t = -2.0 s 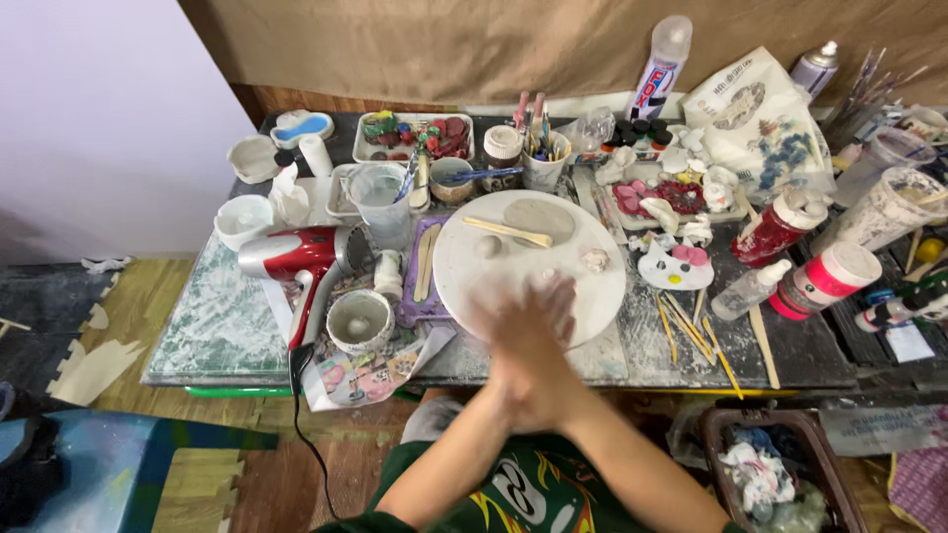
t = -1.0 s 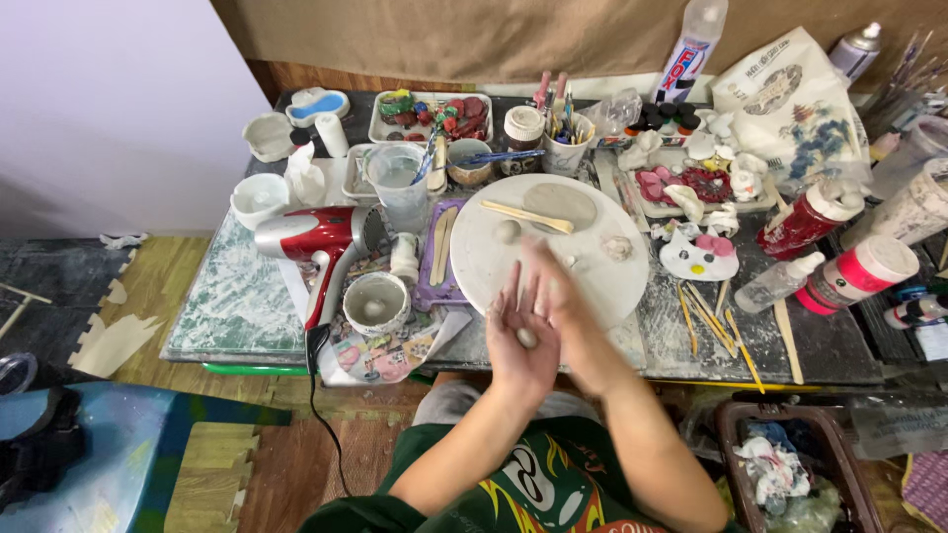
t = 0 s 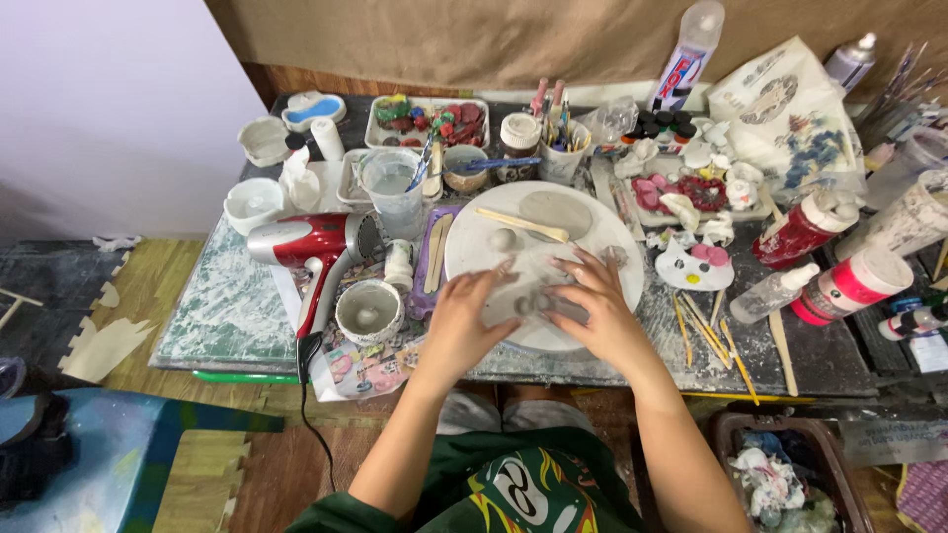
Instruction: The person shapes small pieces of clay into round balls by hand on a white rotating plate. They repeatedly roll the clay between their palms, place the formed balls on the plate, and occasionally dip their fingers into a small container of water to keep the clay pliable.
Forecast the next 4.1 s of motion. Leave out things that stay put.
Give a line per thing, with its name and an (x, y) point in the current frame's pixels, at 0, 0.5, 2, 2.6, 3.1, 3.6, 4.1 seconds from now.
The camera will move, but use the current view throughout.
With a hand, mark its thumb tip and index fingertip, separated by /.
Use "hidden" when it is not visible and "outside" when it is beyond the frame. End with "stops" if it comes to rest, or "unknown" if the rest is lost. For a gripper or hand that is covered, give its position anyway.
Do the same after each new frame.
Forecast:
small oval gray clay ball: (542, 302) (538, 303) (539, 304) (538, 311) (531, 308) (554, 303) (594, 305)
small oval gray clay ball: (524, 305) (521, 305) (524, 305) (524, 312) (519, 308) (536, 300) (565, 304)
left hand: (520, 322)/(509, 260) (525, 322)/(514, 265) (523, 321)/(512, 273) (519, 326)/(518, 278) (515, 326)/(509, 276) (527, 318)/(527, 262) (554, 322)/(554, 261)
right hand: (549, 317)/(547, 296) (548, 321)/(548, 299) (550, 339)/(568, 278) (545, 326)/(555, 274) (538, 326)/(544, 275) (561, 318)/(592, 277) (595, 319)/(657, 282)

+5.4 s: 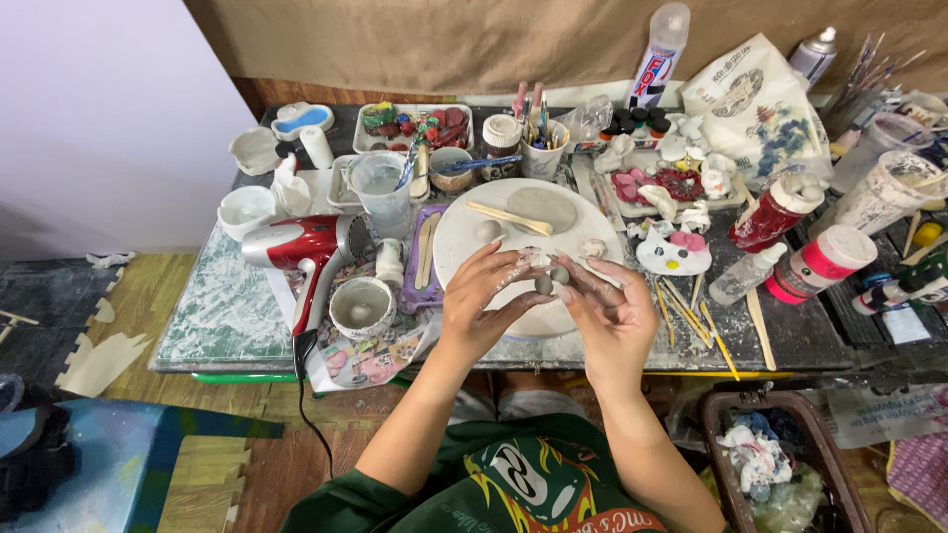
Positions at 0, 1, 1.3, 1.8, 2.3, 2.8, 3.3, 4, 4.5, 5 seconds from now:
small oval gray clay ball: (560, 275) (524, 279) (515, 280) (520, 287) (541, 294) (545, 293) (541, 297) (544, 292) (554, 292) (537, 293)
small oval gray clay ball: (544, 284) (522, 294) (514, 295) (517, 301) (534, 307) (542, 305) (540, 308) (540, 304) (547, 301) (526, 296)
left hand: (542, 300)/(524, 266) (519, 306)/(514, 265) (516, 308)/(511, 269) (516, 310)/(507, 265) (536, 322)/(532, 257) (543, 318)/(542, 277) (543, 321)/(539, 285) (540, 318)/(541, 274) (542, 318)/(557, 271) (539, 315)/(530, 258)
right hand: (567, 295)/(591, 266) (522, 316)/(544, 261) (520, 323)/(540, 258) (549, 292)/(544, 264) (548, 301)/(545, 285) (571, 288)/(551, 285) (565, 293)/(549, 281) (577, 289)/(560, 269) (619, 282)/(603, 269) (617, 311)/(615, 292)

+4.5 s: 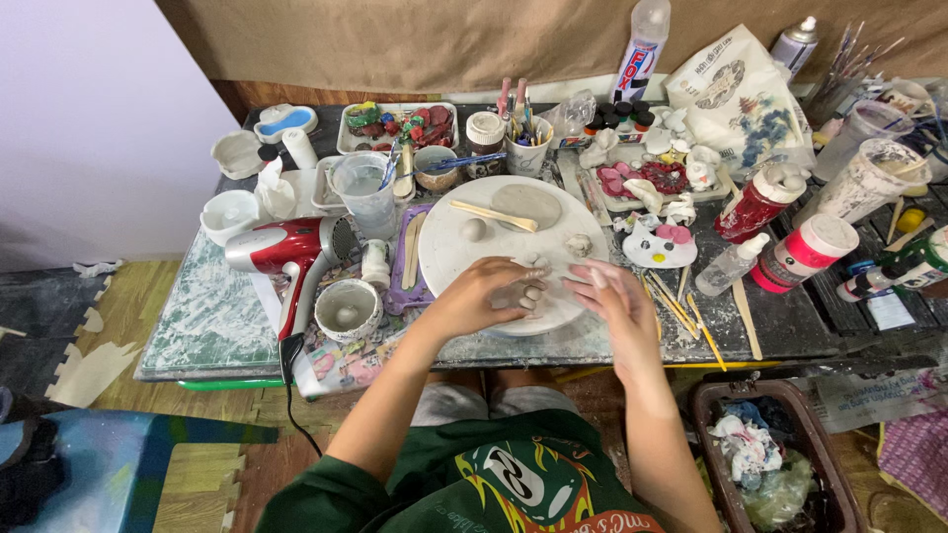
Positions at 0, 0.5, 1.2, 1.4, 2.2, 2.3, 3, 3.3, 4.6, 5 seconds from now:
small oval gray clay ball: (527, 302) (506, 298) (506, 298) (506, 298) hidden hidden hidden hidden hidden hidden
larger gray clay ball: (472, 230) (472, 230) (472, 230) (467, 231) (510, 275) (515, 277) (508, 278) (508, 283) (498, 292) (500, 293)
left hand: (522, 319)/(536, 272) (518, 317)/(508, 260) (491, 281)/(477, 236) (477, 248)/(455, 201) (494, 270)/(517, 248) (501, 272)/(520, 249) (514, 292)/(504, 246) (512, 302)/(505, 259) (514, 298)/(510, 271) (521, 294)/(514, 268)
right hand: (596, 282)/(581, 269) (596, 311)/(594, 292) (575, 324)/(580, 299) (553, 323)/(561, 294) (571, 313)/(576, 286) (568, 312)/(577, 276) (528, 281)/(518, 266) (525, 288)/(514, 273) (530, 317)/(527, 269) (527, 313)/(527, 266)

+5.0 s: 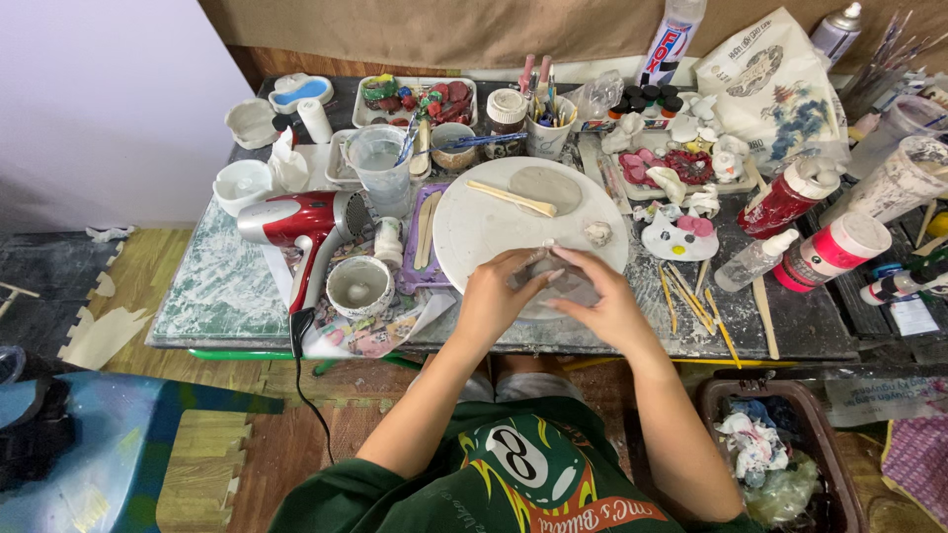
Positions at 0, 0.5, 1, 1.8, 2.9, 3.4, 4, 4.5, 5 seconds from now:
left hand: (550, 278)/(544, 250) (552, 283)/(538, 258) (550, 289)/(539, 261) (548, 281)/(534, 253) (497, 226)/(506, 198) (515, 221)/(509, 195) (527, 223)/(523, 197) (486, 216)/(491, 188) (437, 216)/(459, 188)
right hand: (555, 297)/(557, 249) (555, 268)/(549, 253) (557, 268)/(551, 254) (586, 253)/(556, 246) (521, 252)/(513, 215) (543, 221)/(520, 194) (548, 210)/(520, 189) (543, 204)/(512, 188) (497, 232)/(482, 222)

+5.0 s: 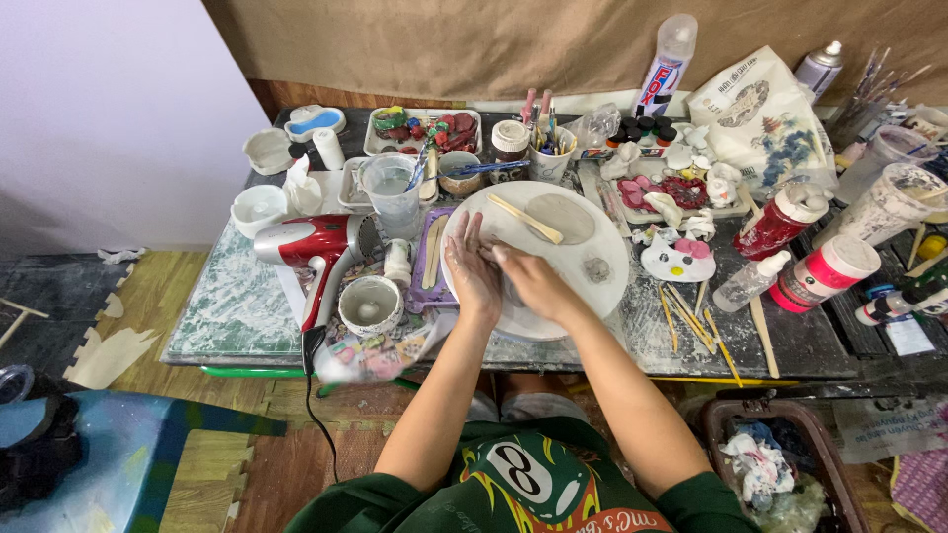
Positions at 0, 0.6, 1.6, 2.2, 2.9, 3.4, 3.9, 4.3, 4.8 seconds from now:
left hand: (445, 240)/(466, 215) (420, 251)/(416, 219) (510, 250)/(506, 213) (532, 263)/(528, 223) (509, 239)/(511, 210) (451, 241)/(457, 212) (440, 245)/(441, 217) (468, 237)/(485, 210) (497, 238)/(514, 208)
right hand: (502, 255)/(488, 247) (495, 281)/(482, 270) (564, 237)/(534, 214) (605, 254)/(581, 232) (546, 239)/(523, 211) (506, 279)/(485, 258) (501, 266)/(486, 255) (550, 231)/(513, 219) (563, 227)/(536, 210)

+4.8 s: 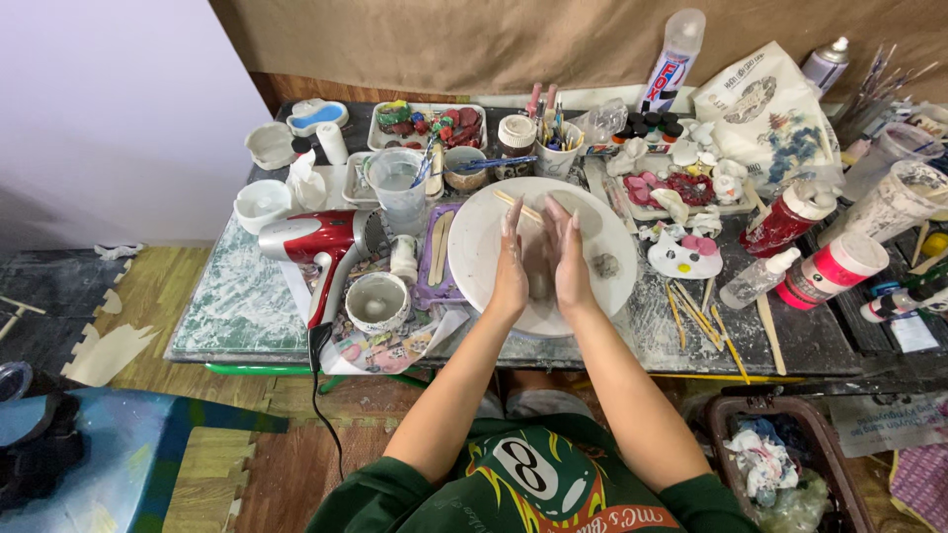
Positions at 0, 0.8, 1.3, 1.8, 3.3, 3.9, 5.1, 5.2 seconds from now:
left hand: (506, 231)/(523, 201) (450, 241)/(461, 210) (443, 243)/(460, 226) (448, 243)/(468, 228) (517, 232)/(526, 205) (476, 234)/(489, 207) (521, 295)/(522, 268) (523, 294)/(523, 268)
right hand: (573, 221)/(545, 204) (511, 283)/(503, 271) (505, 282)/(499, 269) (501, 273)/(496, 265) (592, 228)/(559, 208) (526, 259)/(504, 248) (538, 305)/(536, 274) (540, 306)/(538, 275)

